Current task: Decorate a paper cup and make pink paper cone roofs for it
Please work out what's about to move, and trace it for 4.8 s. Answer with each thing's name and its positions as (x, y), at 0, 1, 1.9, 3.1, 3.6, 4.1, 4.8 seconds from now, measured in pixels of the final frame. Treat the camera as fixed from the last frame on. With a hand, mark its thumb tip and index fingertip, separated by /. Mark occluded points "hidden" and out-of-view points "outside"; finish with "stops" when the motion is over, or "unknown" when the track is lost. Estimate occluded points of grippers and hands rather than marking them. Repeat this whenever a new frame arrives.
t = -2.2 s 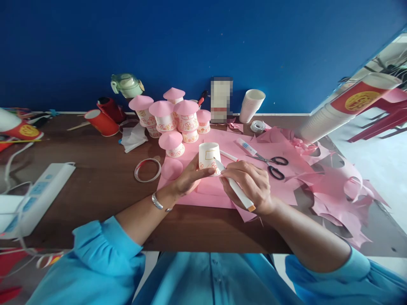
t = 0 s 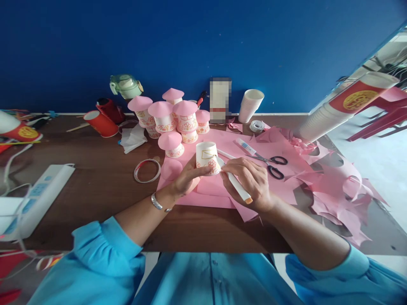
white marker with orange end: (236, 183) (235, 185) (235, 187) (236, 188) (237, 184) (238, 190) (229, 190)
left hand: (215, 167)/(214, 162) (215, 168)/(214, 159) (216, 171)/(214, 164) (215, 170)/(214, 163) (215, 171)/(215, 162) (214, 169)/(213, 163) (215, 170)/(214, 154)
right hand: (226, 172)/(221, 173) (223, 172)/(221, 174) (223, 174)/(220, 174) (224, 176)/(220, 176) (226, 172)/(221, 172) (225, 176)/(220, 177) (218, 179)/(216, 179)

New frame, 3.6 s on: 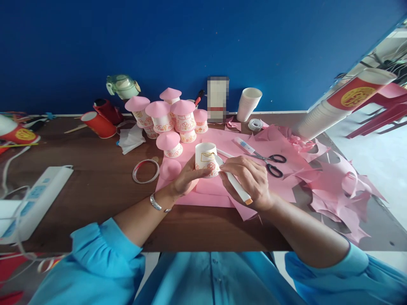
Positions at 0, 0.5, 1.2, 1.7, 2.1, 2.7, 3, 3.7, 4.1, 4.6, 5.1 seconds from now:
white marker with orange end: (235, 183) (236, 189) (227, 190) (227, 188) (228, 187) (229, 184) (230, 190) (226, 188) (229, 187) (225, 188) (229, 191)
left hand: (213, 170)/(214, 161) (213, 168)/(211, 163) (213, 170)/(212, 153) (213, 170)/(213, 156) (213, 167)/(213, 158) (212, 165)/(211, 160) (212, 167)/(212, 155) (214, 168)/(212, 155) (213, 166)/(212, 159) (214, 170)/(212, 153) (214, 168)/(211, 154)
right hand: (224, 171)/(219, 171) (223, 175)/(218, 176) (216, 178)/(214, 178) (215, 175)/(215, 177) (217, 174)/(216, 175) (220, 172)/(216, 172) (218, 177)/(214, 178) (217, 177)/(213, 176) (219, 175)/(215, 176) (214, 178)/(212, 178) (218, 178)/(214, 179)

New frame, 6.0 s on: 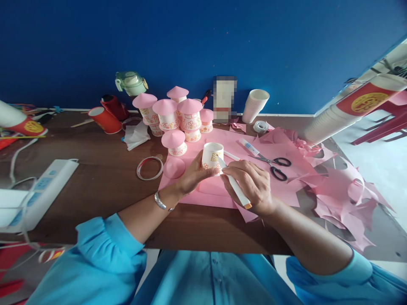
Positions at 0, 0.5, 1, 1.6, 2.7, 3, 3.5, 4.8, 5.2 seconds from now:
white marker with orange end: (236, 186) (241, 181) (240, 179) (234, 187) (239, 182) (236, 186) (230, 188) (237, 187) (234, 187)

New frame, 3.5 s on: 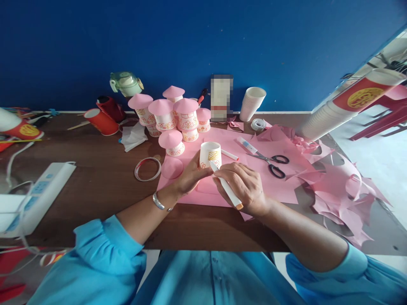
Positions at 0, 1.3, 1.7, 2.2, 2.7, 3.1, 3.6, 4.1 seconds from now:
white marker with orange end: (227, 187) (234, 186) (231, 186) (235, 187) (236, 181) (237, 179) (235, 181) (232, 186)
right hand: (217, 178)/(215, 177) (223, 174)/(219, 174) (221, 173)/(218, 173) (223, 174)/(219, 173) (227, 170)/(222, 169) (226, 170)/(222, 168) (225, 170)/(222, 171) (221, 173)/(219, 175)

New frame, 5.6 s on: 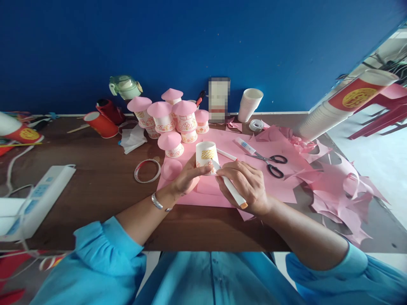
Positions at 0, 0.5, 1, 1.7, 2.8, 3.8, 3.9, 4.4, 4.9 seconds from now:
white marker with orange end: (231, 186) (236, 185) (236, 185) (233, 185) (238, 179) (226, 161) (230, 156) (233, 152) (234, 152)
left hand: (213, 166)/(212, 162) (207, 163)/(213, 160) (207, 163)/(213, 160) (210, 166)/(213, 160) (210, 166)/(215, 154) (222, 171)/(206, 150) (220, 174)/(210, 148) (218, 169)/(208, 143) (219, 171)/(209, 141)
right hand: (221, 175)/(217, 176) (225, 172)/(220, 173) (224, 173)/(220, 172) (223, 172)/(219, 173) (226, 170)/(224, 169) (209, 172)/(215, 152) (216, 166)/(218, 149) (225, 161)/(222, 147) (227, 156)/(223, 147)

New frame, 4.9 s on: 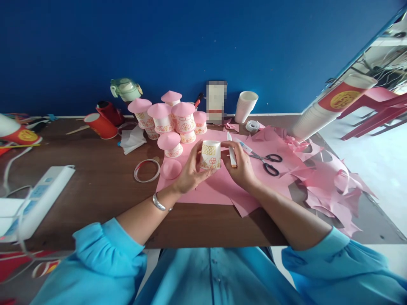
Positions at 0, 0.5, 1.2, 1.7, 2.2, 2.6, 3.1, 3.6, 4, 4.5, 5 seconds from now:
white marker with orange end: (231, 151) (228, 152) (233, 149) (230, 151) (222, 153) (225, 152) (230, 150) (232, 148) (240, 147) (238, 140) (233, 145)
small orange marker cap: hidden hidden hidden hidden hidden (209, 145) (209, 145) (206, 143) (204, 141) (202, 139) (207, 143)
left hand: (217, 169)/(208, 140) (222, 175)/(205, 142) (217, 169)/(206, 144) (215, 166)/(208, 147) (211, 169)/(210, 150) (212, 170)/(211, 152) (196, 149)/(202, 147) (191, 151)/(195, 147) (201, 152)/(202, 153) (212, 142)/(211, 139) (211, 146)/(212, 143)
right hand: (225, 155)/(221, 147) (213, 164)/(219, 146) (217, 160)/(224, 143) (225, 157)/(219, 147) (222, 156)/(214, 150) (224, 155)/(219, 153) (229, 154)/(225, 150) (232, 153)/(227, 147) (234, 144)/(229, 139) (241, 139)/(238, 141) (233, 142)/(231, 147)

